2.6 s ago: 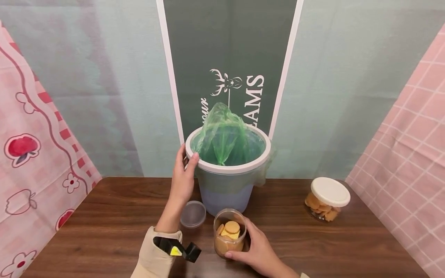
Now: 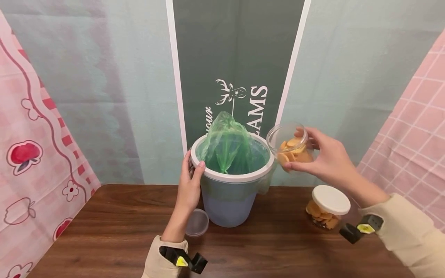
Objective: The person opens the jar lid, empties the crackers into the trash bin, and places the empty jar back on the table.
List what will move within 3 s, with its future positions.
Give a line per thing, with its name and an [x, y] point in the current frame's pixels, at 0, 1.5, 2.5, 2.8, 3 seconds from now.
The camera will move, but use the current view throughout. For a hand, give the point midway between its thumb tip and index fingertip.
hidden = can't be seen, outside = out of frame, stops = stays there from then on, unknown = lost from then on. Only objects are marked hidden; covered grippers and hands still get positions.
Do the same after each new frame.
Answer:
small clear plastic jar: [291, 147] [265, 131] [261, 133] [260, 135] [255, 134]
bunch of plain round crackers: [293, 152] [266, 136] [258, 142] [257, 144] [249, 150]
right hand: [296, 149] [270, 133] [265, 134] [262, 132] [258, 127]

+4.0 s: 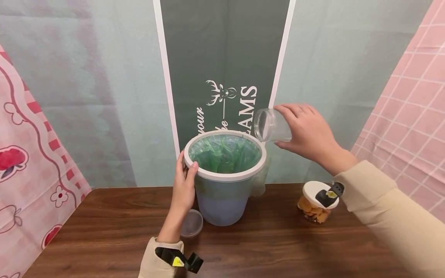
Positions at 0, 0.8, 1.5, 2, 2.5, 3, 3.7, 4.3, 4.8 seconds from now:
small clear plastic jar: [273, 126] [293, 151] [285, 183] [277, 191] [273, 198] stops
right hand: [281, 125] [300, 150] [291, 180] [285, 190] [279, 198] [279, 200] [289, 213] [322, 204] [338, 200]

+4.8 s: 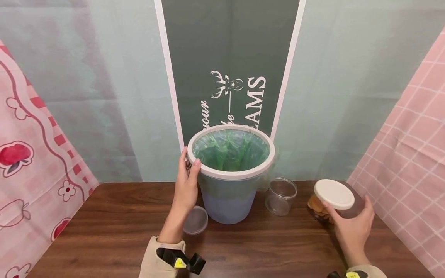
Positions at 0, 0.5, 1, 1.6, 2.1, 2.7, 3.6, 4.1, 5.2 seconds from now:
wide clear plastic cookie jar: [329, 204] [330, 204] [330, 205] [329, 209] [327, 217] [319, 226] [295, 234] [272, 233] [233, 243]
white jar lid: [334, 194] [334, 194] [334, 196] [334, 201] [332, 209] [324, 219] [299, 227] [273, 227] [233, 237]
right hand: [354, 201] [346, 201] [342, 204] [341, 209] [340, 219] [332, 228] [305, 234] [280, 234] [239, 242]

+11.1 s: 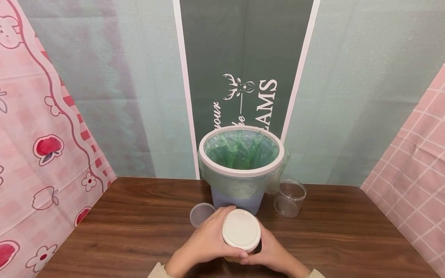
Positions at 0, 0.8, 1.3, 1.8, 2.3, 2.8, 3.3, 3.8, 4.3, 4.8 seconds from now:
white jar lid: [241, 229] [237, 222] [220, 213] [200, 200] [187, 197] [180, 198] [177, 201] [178, 205] stops
left hand: [247, 232] [243, 224] [225, 213] [205, 201] [191, 197] [182, 198] [178, 201] [179, 205] [179, 208] [179, 209]

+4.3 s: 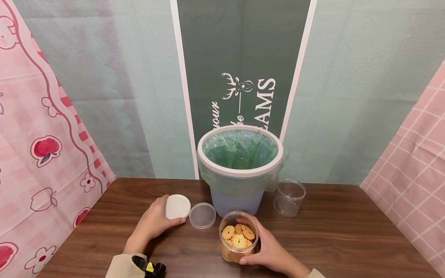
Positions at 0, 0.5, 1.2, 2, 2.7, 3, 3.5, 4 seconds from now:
left hand: [178, 209] [179, 209] [178, 211] [177, 200] [186, 167] [194, 151] [206, 151] [206, 151]

